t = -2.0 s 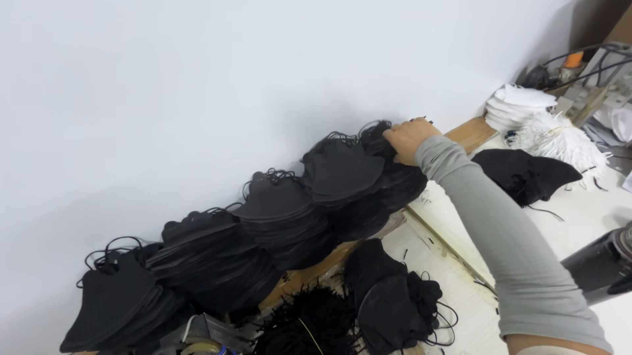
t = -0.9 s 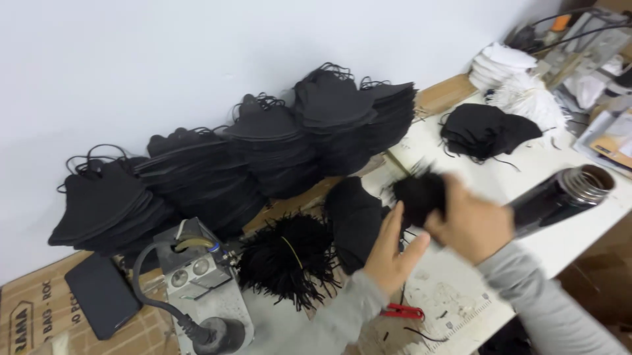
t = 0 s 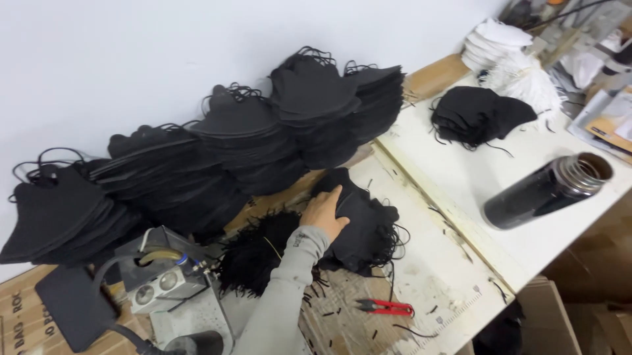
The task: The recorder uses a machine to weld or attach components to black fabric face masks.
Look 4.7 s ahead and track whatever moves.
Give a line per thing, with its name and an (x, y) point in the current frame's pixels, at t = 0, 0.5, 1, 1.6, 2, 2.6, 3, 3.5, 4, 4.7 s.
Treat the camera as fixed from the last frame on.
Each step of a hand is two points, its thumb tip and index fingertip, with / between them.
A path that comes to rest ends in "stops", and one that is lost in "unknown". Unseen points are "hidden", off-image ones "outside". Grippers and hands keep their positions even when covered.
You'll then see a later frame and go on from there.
bunch of black fabric masks: (365, 225) (354, 211) (346, 223) stops
black fabric face mask: hidden hidden (366, 258) outside outside outside outside outside outside outside
left hand: (348, 220)/(340, 185) (351, 249)/(348, 224) outside/(310, 333) outside outside/(249, 342) outside/(238, 340) outside/(234, 340) (254, 351)/(221, 333) (248, 345)/(214, 326) (248, 340)/(213, 323)
right hand: (408, 287)/(410, 275) (356, 244)/(357, 216) (370, 257)/(371, 252) (285, 292)/(279, 288) (276, 263)/(271, 260) (268, 319)/(265, 310) (263, 321)/(260, 305) (293, 333)/(284, 330) (272, 322)/(266, 305) (269, 324)/(262, 311)

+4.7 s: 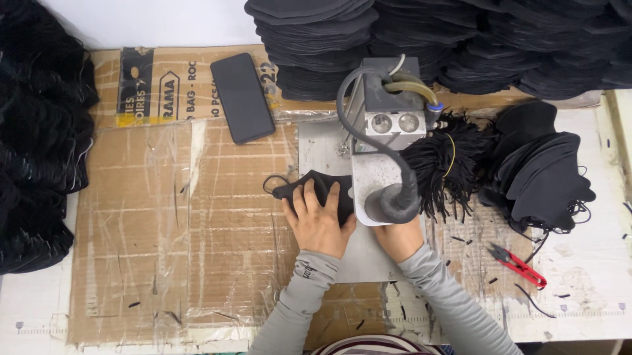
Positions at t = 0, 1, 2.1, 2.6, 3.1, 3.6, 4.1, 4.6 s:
black fabric face mask: (318, 194) (235, 217) (247, 221) stops
black fabric face mask: hidden hidden (368, 243) (344, 230) (338, 222) (334, 219) (325, 206) (324, 200)
black elastic ear loop: hidden hidden (410, 189) (404, 212) hidden hidden hidden hidden
left hand: (355, 216)/(335, 184) (219, 223)/(211, 205) (346, 270)/(345, 258) (355, 243)/(352, 218) (364, 246)/(350, 210) (361, 240)/(344, 206) (360, 226)/(337, 195) (361, 219)/(335, 189)
right hand: (372, 216)/(374, 201) (566, 225)/(585, 210) (416, 195)/(417, 190) (404, 210)/(403, 203) (383, 218)/(380, 204) (392, 233)/(391, 220) (381, 226)/(382, 212) (381, 219)/(382, 207)

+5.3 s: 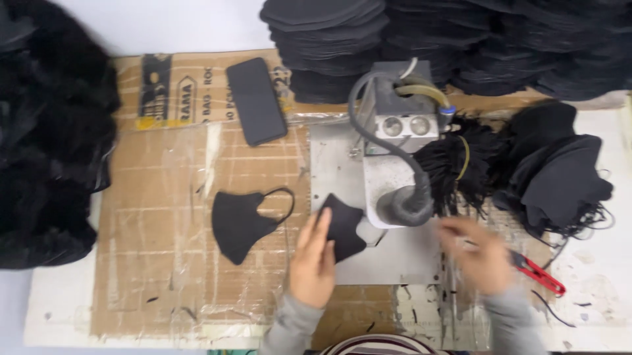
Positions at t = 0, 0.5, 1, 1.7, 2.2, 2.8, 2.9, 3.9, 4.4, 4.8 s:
black fabric face mask: (341, 229) (197, 244) (229, 241) stops
black fabric face mask: hidden hidden (491, 237) (352, 242) (335, 239) (336, 229) (336, 229) (325, 207) (324, 203) (324, 202)
black elastic ear loop: (377, 237) (247, 234) (282, 226) stops
left hand: (330, 243)/(323, 210) (195, 258)/(167, 235) (373, 272)/(368, 247) (343, 272)/(339, 246) (337, 251)/(339, 228) (358, 251)/(343, 218) (357, 251)/(342, 217) (351, 229)/(333, 197) (349, 225)/(331, 193) (350, 222)/(332, 191)
right hand: (442, 239)/(442, 223) (475, 188)/(499, 160) (483, 254)/(491, 244) (410, 177)/(411, 173) (417, 221)/(412, 215) (375, 222)/(375, 210) (375, 221)/(375, 211) (385, 228)/(387, 216) (386, 225)/(391, 216) (386, 222)/(387, 212)

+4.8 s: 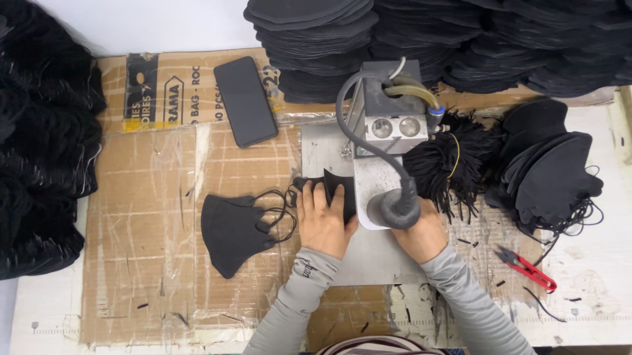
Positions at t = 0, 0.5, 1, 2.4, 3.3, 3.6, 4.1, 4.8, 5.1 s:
black fabric face mask: (331, 195) (251, 221) (230, 227) stops
black fabric face mask: hidden hidden hidden (398, 263) (340, 224) (339, 219) (336, 216) (328, 199) (327, 200)
black elastic ear loop: hidden (320, 212) (286, 210) (286, 210) (286, 210) (286, 210) (286, 210) hidden hidden
left hand: (356, 218)/(339, 185) (261, 229)/(257, 201) (276, 146)/(253, 110) (378, 280)/(374, 266) (360, 248)/(359, 217) (364, 246)/(358, 215) (361, 242)/(354, 215) (357, 225)/(350, 195) (358, 225)/(349, 196)
right hand: (393, 218)/(394, 209) (426, 237)/(424, 226) (464, 235)/(462, 228) (419, 280)/(423, 271) (418, 205)/(418, 198) (394, 217)/(393, 208) (390, 217)/(392, 208) (395, 233)/(394, 222) (385, 225)/(388, 212)

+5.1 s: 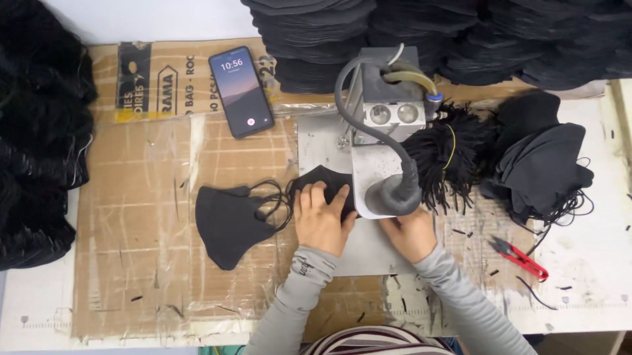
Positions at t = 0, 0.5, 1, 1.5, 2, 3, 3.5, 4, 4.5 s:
black fabric face mask: (324, 190) (319, 189) (334, 205) (215, 207) (220, 213) stops
black fabric face mask: hidden hidden hidden hidden (474, 211) (392, 223) (392, 210) (369, 250) (388, 265)
left hand: (356, 216)/(347, 186) (349, 214)/(338, 184) (322, 225)/(335, 196) (226, 223)/(203, 200) (322, 252)/(312, 229) (360, 231)/(346, 205) (346, 232)/(342, 214) (363, 258)/(361, 222) (373, 274)/(366, 252)
right hand: (383, 215)/(385, 202) (379, 215)/(377, 203) (386, 228)/(385, 218) (507, 185)/(528, 174) (484, 234)/(488, 227) unknown

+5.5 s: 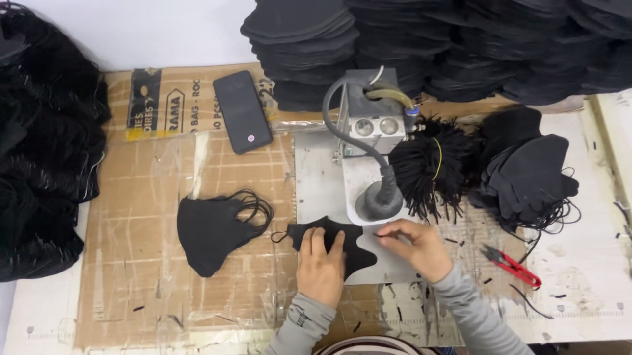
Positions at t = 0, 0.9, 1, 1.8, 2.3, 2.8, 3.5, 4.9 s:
black fabric face mask: (333, 245) (328, 228) (328, 227) (316, 206) (314, 204) (319, 234) (209, 237) (209, 237)
black fabric face mask: hidden hidden hidden hidden hidden hidden (551, 166) (327, 230)
black elastic ear loop: (379, 235) hidden hidden hidden hidden (354, 239) hidden hidden
left hand: (341, 256)/(339, 232) (351, 251)/(344, 218) (351, 250)/(343, 217) (344, 230)/(334, 198) (342, 228)/(330, 194) (304, 243)/(299, 210) (267, 247)/(259, 231) (350, 250)/(346, 221)
right hand: (385, 242)/(381, 232) (367, 223)/(366, 212) (370, 223)/(368, 212) (374, 227)/(373, 213) (373, 228)/(371, 214) (512, 201)/(548, 188) (547, 195)/(547, 192) (379, 226)/(377, 216)

